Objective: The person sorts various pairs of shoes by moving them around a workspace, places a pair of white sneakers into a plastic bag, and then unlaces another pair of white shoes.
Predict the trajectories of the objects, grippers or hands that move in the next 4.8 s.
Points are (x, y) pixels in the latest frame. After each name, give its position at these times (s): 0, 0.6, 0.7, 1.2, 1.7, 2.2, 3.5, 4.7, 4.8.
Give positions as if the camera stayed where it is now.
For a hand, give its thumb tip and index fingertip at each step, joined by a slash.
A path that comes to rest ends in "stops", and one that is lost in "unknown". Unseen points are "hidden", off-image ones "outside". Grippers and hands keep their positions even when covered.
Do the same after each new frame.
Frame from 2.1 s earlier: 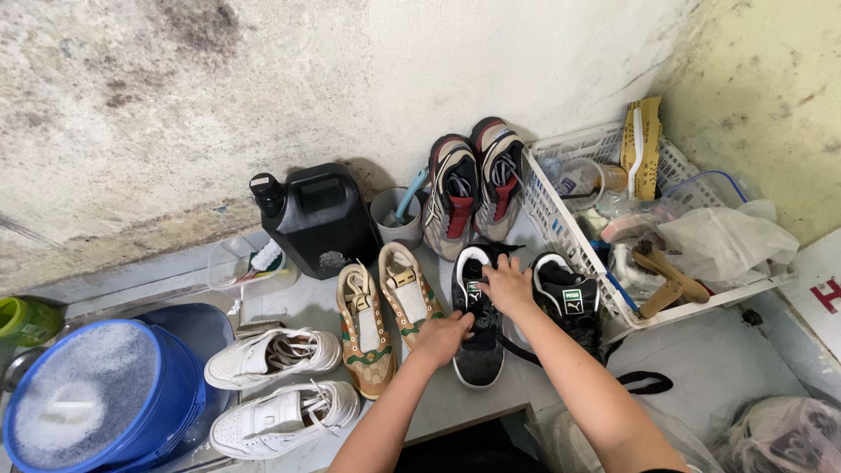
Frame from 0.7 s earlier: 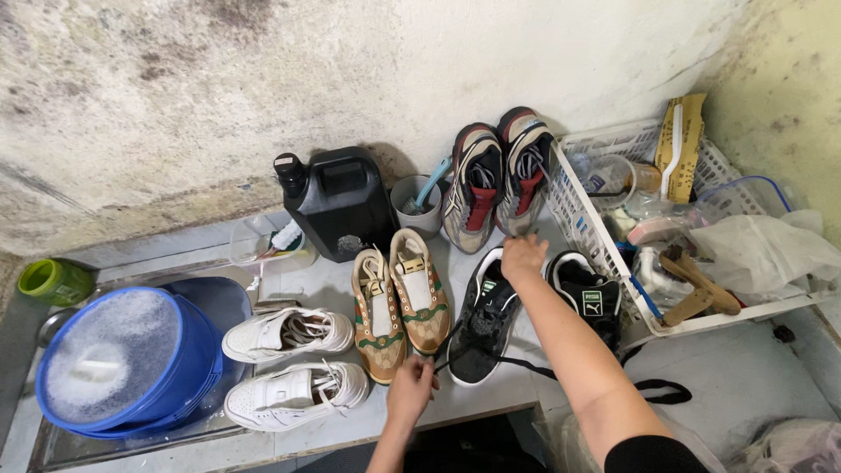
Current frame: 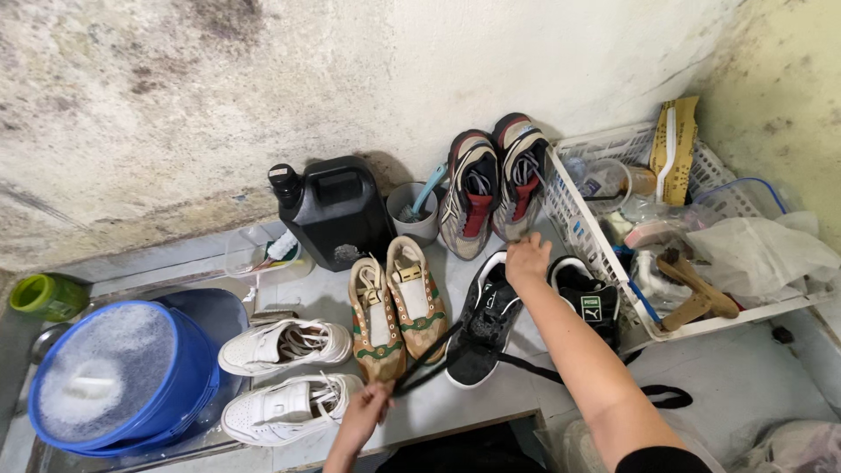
black Puma sneaker: (484, 322) (485, 322) (485, 320) (489, 324) (500, 324) (504, 330) (503, 314) stops
black shoelace: (480, 349) (474, 335) (459, 327) (472, 342) (484, 353) (499, 349) (468, 296) (510, 321) (510, 319)
left hand: (385, 379)/(389, 390) (382, 334)/(392, 334) (294, 371)/(294, 368) (463, 324)/(441, 315) (353, 324)/(361, 336) (483, 296)/(484, 290) (504, 363)/(507, 316) (521, 368)/(507, 321) (522, 367)/(507, 320)
right hand: (517, 256)/(517, 251) (514, 258)/(512, 253) (517, 256)/(514, 251) (514, 256)/(511, 251) (512, 272)/(519, 252) (523, 368)/(534, 368) (487, 385)/(496, 383) (521, 343)/(526, 329) (518, 346)/(521, 333)

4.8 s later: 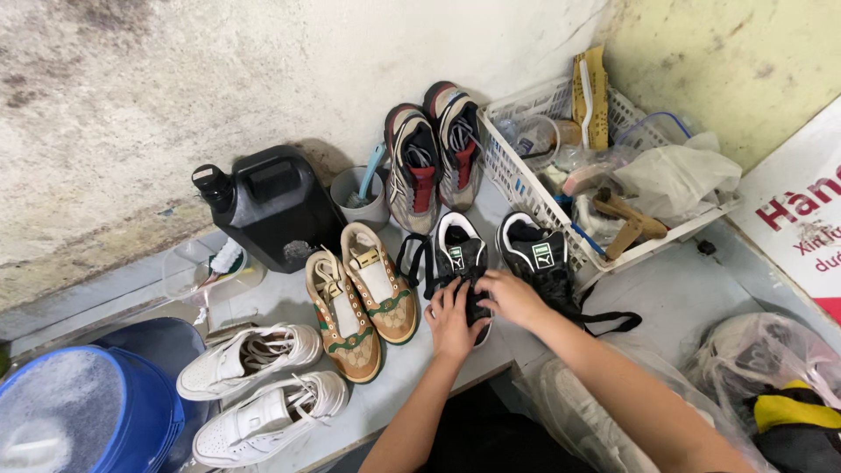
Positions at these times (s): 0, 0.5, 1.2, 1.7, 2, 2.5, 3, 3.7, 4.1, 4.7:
black shoelace: (470, 284) (431, 271) (462, 282) (486, 306) (483, 296) (502, 306) (518, 305) (519, 305) (583, 339) (587, 324)
left hand: (488, 326)/(466, 284) (485, 321)/(462, 288) (483, 324)/(462, 282) (476, 325)/(461, 280) (488, 323)/(461, 279) (488, 323)/(461, 279) (490, 325)/(462, 281) (486, 326)/(462, 281) (488, 324)/(459, 282) (460, 303)/(444, 300)
right hand: (482, 306)/(482, 293) (461, 297)/(462, 291) (476, 312)/(480, 305) (484, 339)/(487, 331) (485, 302)/(496, 296) (521, 349)/(536, 328) (565, 330)/(570, 331) (553, 315)/(550, 309) (796, 372)/(783, 376) (472, 248)/(467, 231)

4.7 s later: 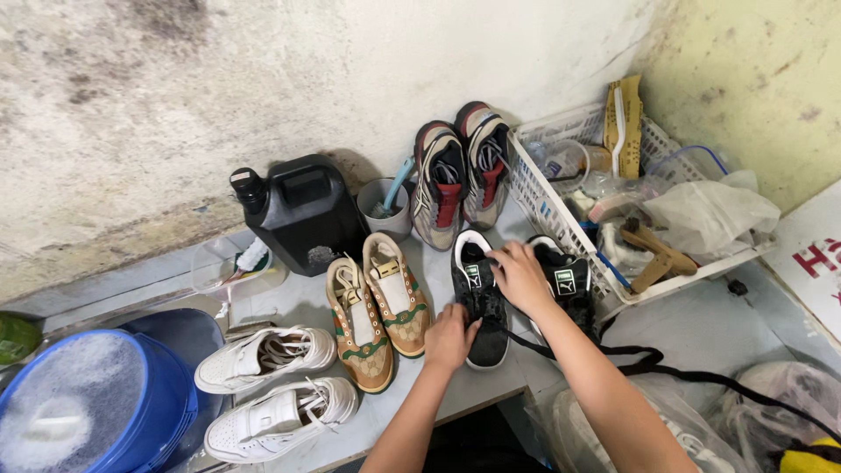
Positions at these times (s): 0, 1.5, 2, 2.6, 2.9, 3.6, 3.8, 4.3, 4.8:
black Puma sneaker: (480, 301) (473, 310) (466, 313) (470, 313) stops
black shoelace: (607, 357) (504, 341) (491, 338) (487, 340) (483, 333) (479, 330) (465, 332) (478, 337) (477, 339)
left hand: (477, 323)/(462, 319) (460, 328)/(437, 338) (422, 352)/(416, 354) (448, 325)/(430, 330) (411, 340)/(416, 336) (410, 333)/(417, 331) (305, 372)/(322, 368) (432, 335)/(436, 331) (201, 339)/(219, 339)
right hand: (494, 270)/(490, 252) (491, 244)/(489, 241) stops

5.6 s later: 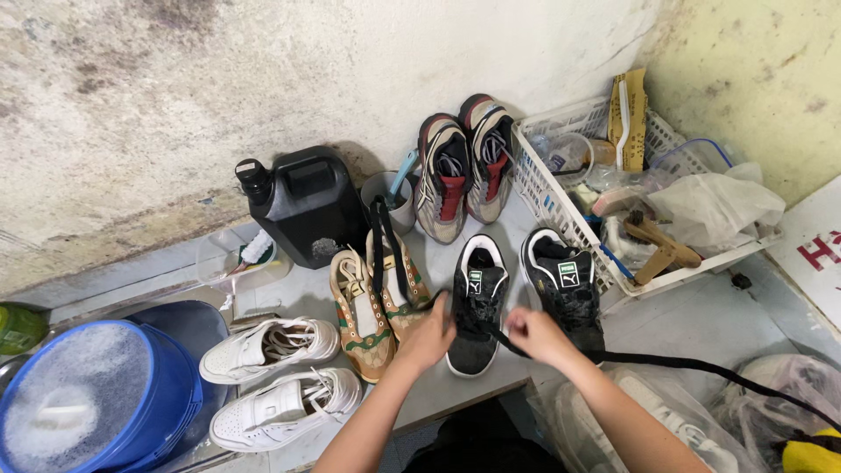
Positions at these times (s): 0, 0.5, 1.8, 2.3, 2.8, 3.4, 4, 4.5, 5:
black Puma sneaker: (477, 305) (478, 307) (468, 295) (473, 290) (473, 287) (473, 291) (481, 286) stops
black shoelace: (491, 331) (479, 325) (436, 312) (400, 325) (412, 315) (401, 319) (380, 323) (391, 344) (408, 362)
left hand: (449, 331)/(443, 302) (473, 340)/(460, 338) (257, 411)/(257, 400) (296, 342)/(249, 327) (470, 337)/(466, 344) (301, 331)/(304, 330) (481, 332)/(460, 320) (495, 342)/(494, 340) (324, 282)/(342, 288)
right hand: (507, 336)/(506, 327) (494, 259)/(500, 238) (505, 245)/(502, 233) (499, 244)/(510, 225) (478, 282)/(484, 258) (478, 280)/(485, 254) (479, 282)/(487, 256) stops

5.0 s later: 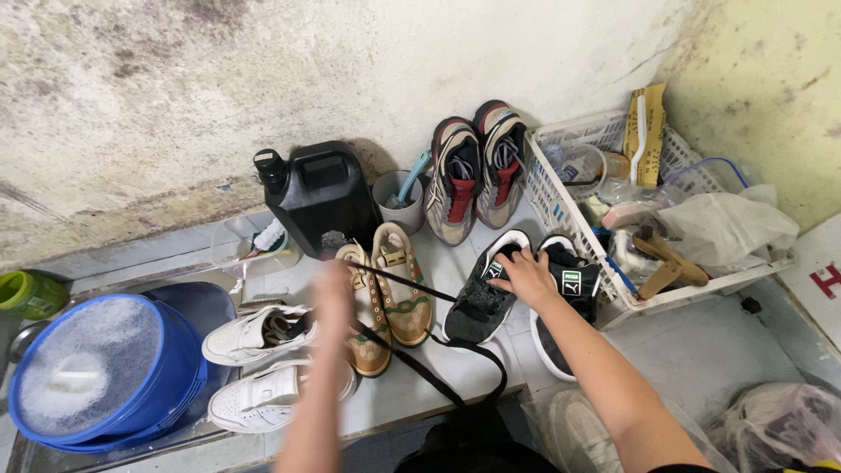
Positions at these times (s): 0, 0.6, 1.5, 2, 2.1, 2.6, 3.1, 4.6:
black Puma sneaker: (486, 290) (485, 290) (473, 306) (473, 306) (473, 306) (473, 306) (473, 306) (479, 297)
black shoelace: (407, 355) (384, 352) (537, 237) (555, 262) (561, 264) (535, 219) (529, 190) (480, 247)
left hand: (330, 270)/(348, 277) (300, 297)/(314, 304) (535, 264)/(518, 248) (508, 270)/(502, 274) (522, 269)/(533, 257) (518, 271)/(510, 190) (530, 219)/(520, 206) (492, 278)/(479, 257)
right hand: (490, 281)/(497, 256) (478, 288)/(480, 271) (422, 315)/(428, 264) (585, 257)/(556, 241) (602, 232)/(580, 232) (537, 168)/(529, 177) (510, 191)/(532, 157) (490, 259)/(479, 246)

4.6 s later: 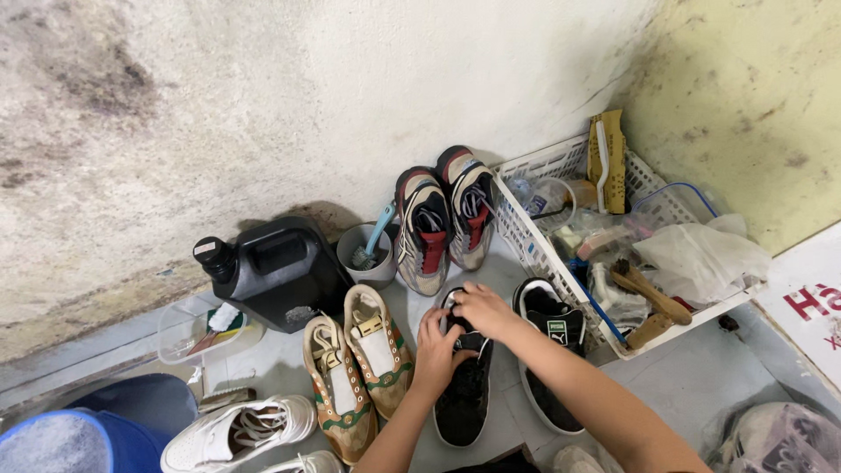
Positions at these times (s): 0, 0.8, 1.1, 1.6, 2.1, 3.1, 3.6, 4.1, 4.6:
black Puma sneaker: (463, 372) (466, 376) (469, 377) (470, 375) (527, 342) (519, 300) (510, 248) (506, 237) (510, 235)
black Puma sneaker: (553, 352) (551, 362) (546, 370) (555, 370) (458, 370) (461, 326) (459, 266) (460, 266) (465, 256)
left hand: (474, 353)/(458, 331) (477, 355)/(461, 332) (481, 354)/(463, 330) (453, 365)/(443, 349) (397, 353)/(407, 346) (440, 307)/(420, 298) (445, 247)/(423, 246) (441, 253)/(418, 242) (446, 246)/(430, 247)
right hand: (469, 324)/(456, 312) (532, 328)/(541, 309) (527, 359)/(546, 326) (550, 372)/(571, 350) (440, 366)/(453, 336) (515, 259)/(503, 239) (518, 214)/(510, 194) stops

